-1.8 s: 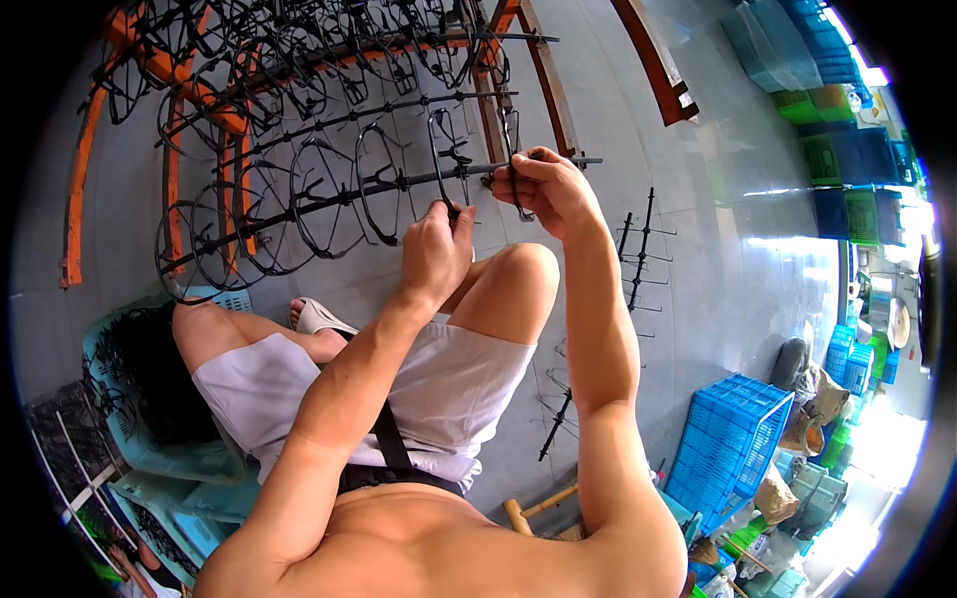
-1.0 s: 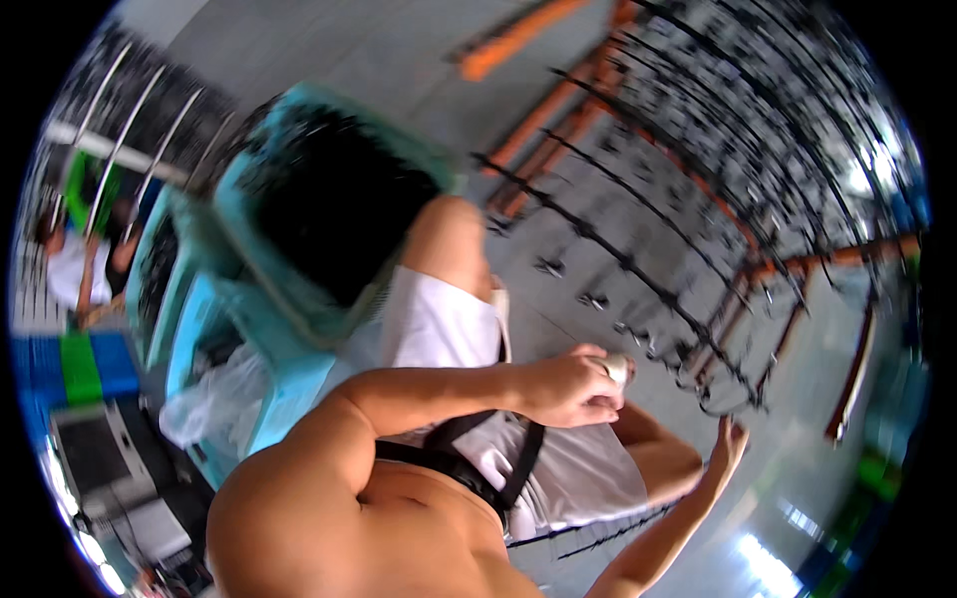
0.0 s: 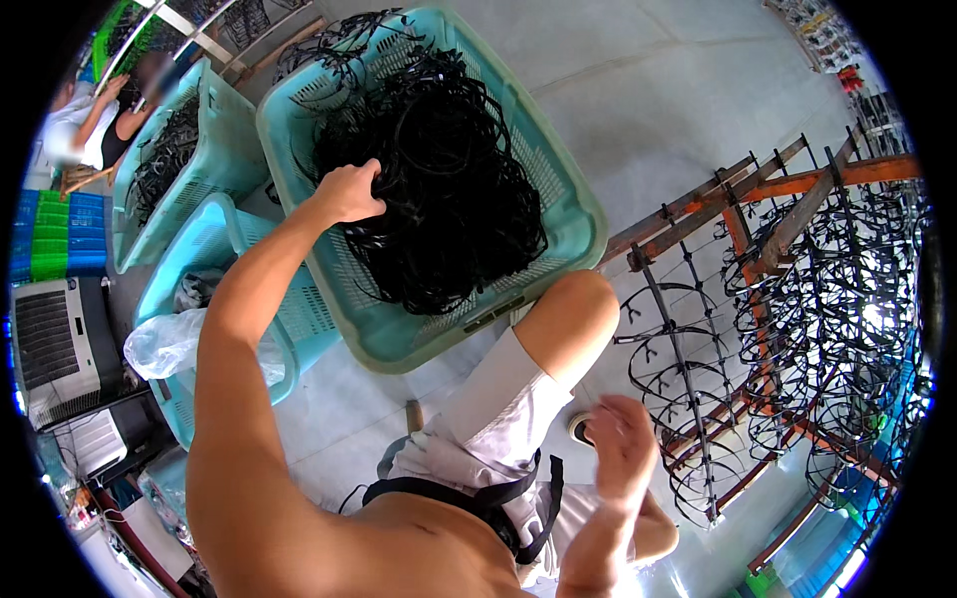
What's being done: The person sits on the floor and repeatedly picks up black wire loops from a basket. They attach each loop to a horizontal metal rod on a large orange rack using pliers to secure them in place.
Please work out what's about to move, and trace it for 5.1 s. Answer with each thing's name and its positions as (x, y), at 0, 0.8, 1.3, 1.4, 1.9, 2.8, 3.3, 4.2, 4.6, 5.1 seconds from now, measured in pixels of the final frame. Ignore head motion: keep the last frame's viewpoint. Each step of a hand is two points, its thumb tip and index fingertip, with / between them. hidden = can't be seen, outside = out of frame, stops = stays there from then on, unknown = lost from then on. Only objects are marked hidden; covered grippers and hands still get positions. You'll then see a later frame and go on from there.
bunch of black eyeglass frames: hidden (445, 258) (520, 255) (541, 250) (554, 367) (644, 514) (652, 513) (665, 511) (664, 510) (691, 533)
left hand: (375, 210)/(374, 180) (413, 226)/(407, 215) (406, 237)/(398, 214) (391, 223)/(369, 205) (598, 361)/(623, 333) (673, 510)/(689, 502) (679, 507)/(683, 506) (693, 507)/(695, 505) (693, 507)/(695, 504) (709, 550)/(702, 533)
right hand: (596, 412)/(598, 399) (469, 258)/(466, 247) (519, 248)/(519, 234) (535, 246)/(538, 223) (599, 392)/(578, 367) (709, 532)/(713, 516) (717, 517)/(723, 499) (696, 525)/(706, 513) (690, 521)/(703, 513) (673, 548)/(679, 540)

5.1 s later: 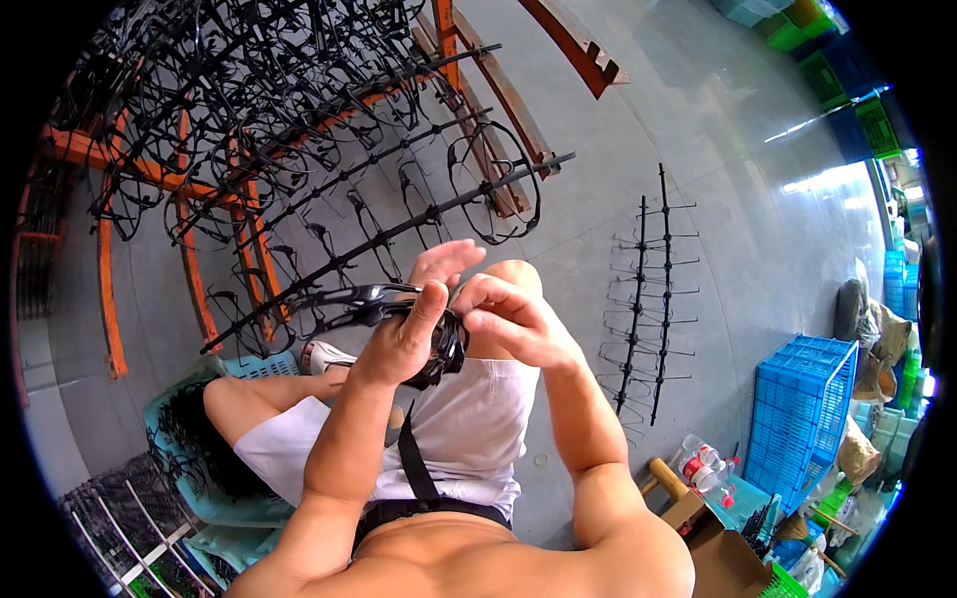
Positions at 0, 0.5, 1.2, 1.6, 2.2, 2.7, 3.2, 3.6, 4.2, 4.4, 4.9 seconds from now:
bunch of black eyeglass frames: (396, 317) (347, 340) (406, 337) (408, 336) (396, 333) (393, 322) (340, 351) hidden hidden hidden hidden
black eyeglass frame: hidden (582, 234) (491, 152) (451, 177) (453, 189) (458, 195) (438, 202) (438, 202) hidden hidden hidden
black eyeglass frame: hidden hidden hidden hidden hidden hidden hidden (459, 241) (418, 202) (419, 206) (414, 213)
black eyeglass frame: hidden hidden hidden hidden hidden hidden hidden (300, 388) (343, 366) (343, 366) (321, 357)
left hand: (427, 280)/(465, 250) (405, 311)/(423, 302) (412, 282)/(411, 275) (409, 290)/(409, 277) (408, 278)/(406, 268) (407, 268)/(406, 260) (362, 309)/(386, 274) (339, 323)/(347, 304) (362, 306)/(357, 296) (363, 306)/(357, 296) (353, 289)/(344, 279)
right hand: (467, 321)/(457, 306) (604, 255)/(587, 250) (501, 188)/(500, 178) (457, 173)/(459, 177) (469, 201)/(461, 197) (471, 239)/(472, 212) (401, 344)/(391, 314) (500, 265)/(479, 267) (399, 200)/(399, 207) (400, 202)/(399, 209) (416, 250)/(410, 236)

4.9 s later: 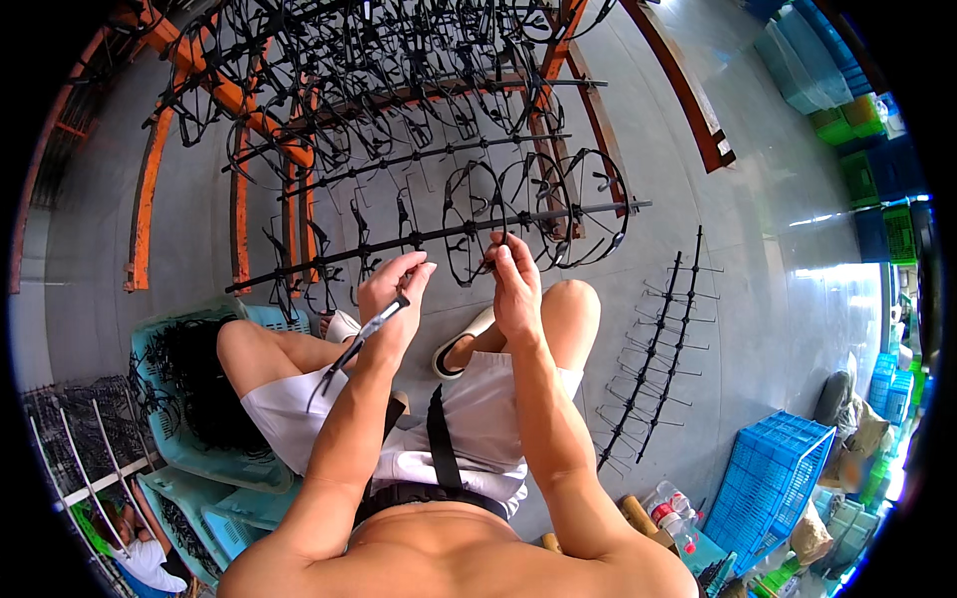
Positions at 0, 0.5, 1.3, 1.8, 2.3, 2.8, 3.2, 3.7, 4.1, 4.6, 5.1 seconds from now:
black eyeglass frame: (505, 212) (505, 212) (482, 218) (482, 218) (482, 218) hidden hidden hidden hidden hidden hidden
black eyeglass frame: (374, 326) (378, 322) (490, 241) (453, 219) stops
black eyeglass frame: hidden hidden hidden hidden hidden hidden hidden hidden (193, 403) (249, 455) (306, 492)
black eyeglass frame: hidden hidden hidden hidden hidden hidden hidden hidden (209, 397) (289, 456) (324, 504)
left hand: (428, 266)/(419, 254) (431, 269)/(425, 258) (382, 300)/(371, 280) (384, 304)/(380, 297) (380, 287)/(373, 279) (381, 290)/(377, 283) (241, 363)/(232, 359) (258, 338)/(252, 322) (205, 390)/(178, 364) (275, 491)/(300, 466) (315, 533)/(357, 529)
right hand: (499, 247)/(493, 232) (494, 257)/(494, 234) (477, 261)/(469, 253) (442, 211)/(435, 211) (446, 271)/(445, 247) (441, 274)/(450, 245) (382, 342)/(377, 319) (294, 349)/(292, 332) (204, 389)/(202, 373) (288, 443)/(284, 434) (349, 473)/(368, 477)

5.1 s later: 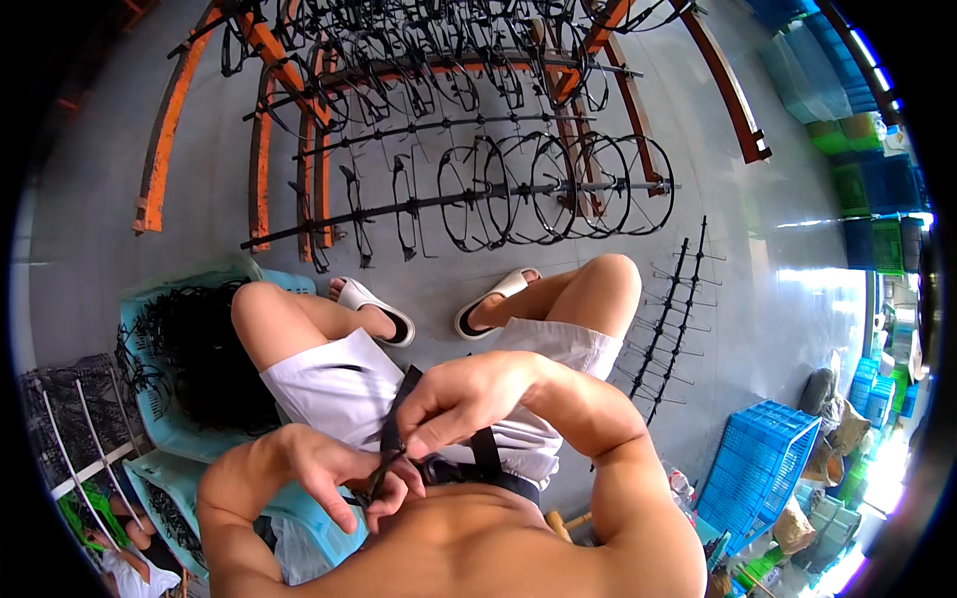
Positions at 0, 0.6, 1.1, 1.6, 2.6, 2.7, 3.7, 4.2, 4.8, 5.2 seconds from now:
black eyeglass frame: (386, 471) (438, 180) (455, 192) (451, 198) (443, 194) (442, 194) (435, 199) (435, 199) (435, 199) hidden
black eyeglass frame: (374, 486) (355, 334) (340, 321) (338, 320) (337, 317) (336, 317) (324, 334) (427, 325) (401, 313) (387, 199)
left hand: (365, 522)/(413, 511) (375, 281)/(370, 254) (378, 277)/(374, 268) (378, 273)/(374, 264) (377, 271)/(371, 260) (376, 270)/(371, 258) (332, 301)/(338, 252) (337, 400)/(328, 366) (379, 351)/(377, 329) (331, 278)/(330, 269)
right hand: (421, 445)/(433, 448) (438, 204)/(441, 202) (448, 208)/(450, 211) (446, 192)/(442, 196) (441, 222)/(433, 208) (437, 225)/(432, 209) (376, 333)/(368, 299) (482, 310)/(447, 322) (424, 304)/(403, 298) (386, 199)/(379, 218)

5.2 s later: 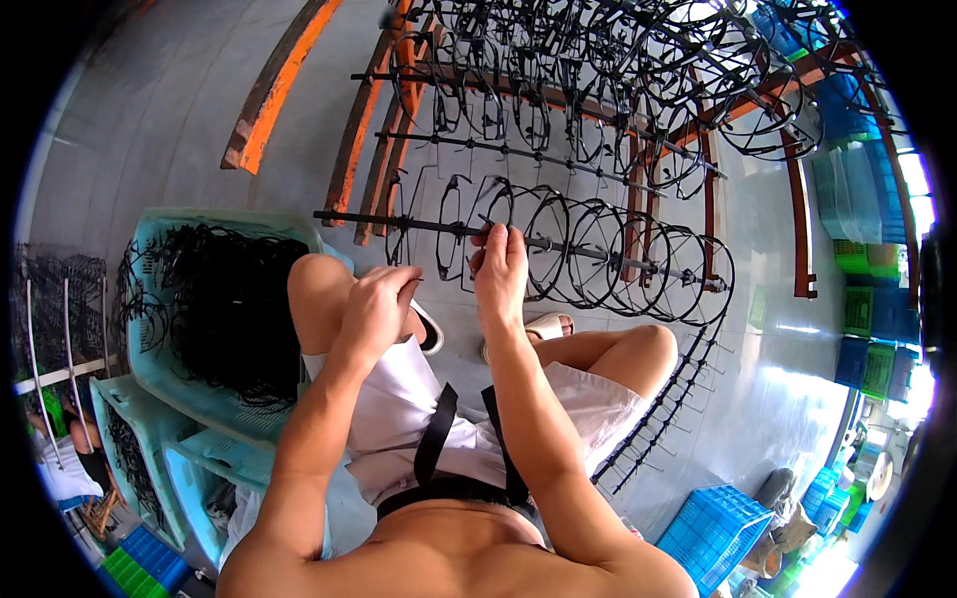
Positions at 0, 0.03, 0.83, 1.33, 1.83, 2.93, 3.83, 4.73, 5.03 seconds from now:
black eyeglass frame: (496, 224) (493, 224) (492, 217) (488, 226) (476, 228) hidden hidden hidden hidden
black eyeglass frame: hidden hidden hidden hidden hidden hidden (252, 301) (252, 325) (454, 226)
left hand: (415, 282)/(416, 273) (415, 284)/(416, 275) (413, 279)/(413, 269) (416, 262)/(418, 248) (424, 260)/(424, 249) (250, 294)/(223, 280) (271, 357)/(231, 342) (265, 368)/(236, 329) (264, 354)/(263, 335)
right hand: (498, 225)/(481, 239) (496, 222)/(480, 237) (499, 212)/(478, 224) (480, 270)/(481, 247) (467, 270)/(483, 244) (331, 323)/(328, 293) (268, 360)/(258, 327) (248, 302)/(247, 320) (479, 290)/(456, 241)

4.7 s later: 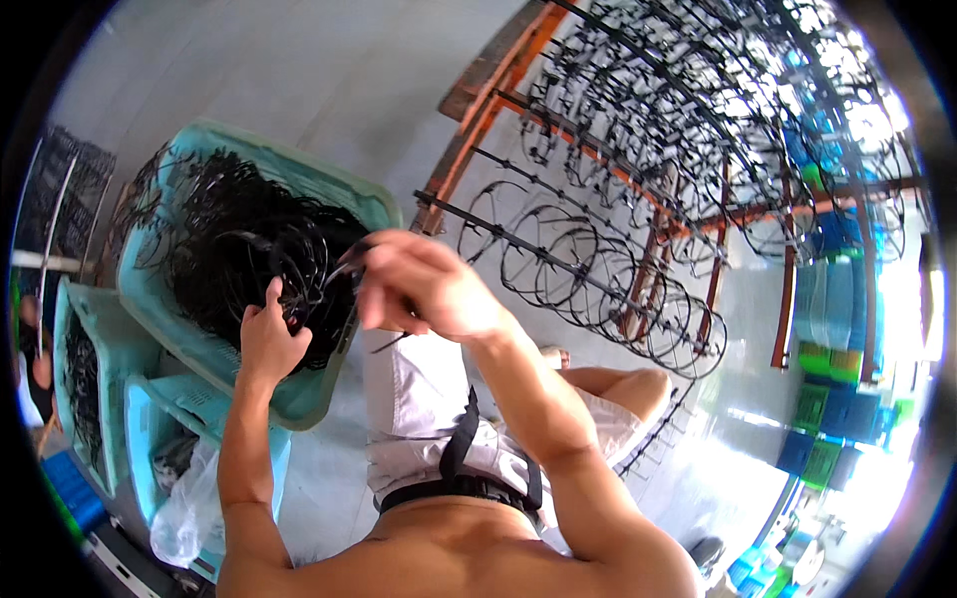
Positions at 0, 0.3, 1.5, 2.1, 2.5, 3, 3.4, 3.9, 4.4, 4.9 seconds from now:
black rod with wire hooks: (576, 272) (576, 272) (576, 272) (576, 272) (576, 272) (576, 272) (577, 278) (563, 273) (551, 281) (656, 295)
black eyeglass frame: (366, 277) (588, 252) (528, 236) (526, 241) (527, 246) (509, 250) hidden hidden hidden hidden
left hand: (297, 328)/(279, 277) (297, 312)/(297, 293) (492, 281)/(502, 267) (496, 271)/(499, 262) (499, 269)/(502, 260) (491, 295)/(494, 279) (432, 217)/(436, 205) (457, 264)/(450, 254) (412, 216)/(419, 198) (434, 158)/(465, 112)
right hand: (381, 251)/(362, 270) (596, 307)/(577, 264) (538, 229)/(526, 213) (535, 261)/(514, 240) (537, 273)/(523, 253) (516, 271)/(525, 252) (672, 413)/(663, 407) (686, 369)/(707, 350) (678, 351)/(690, 337) (771, 416)/(778, 409)

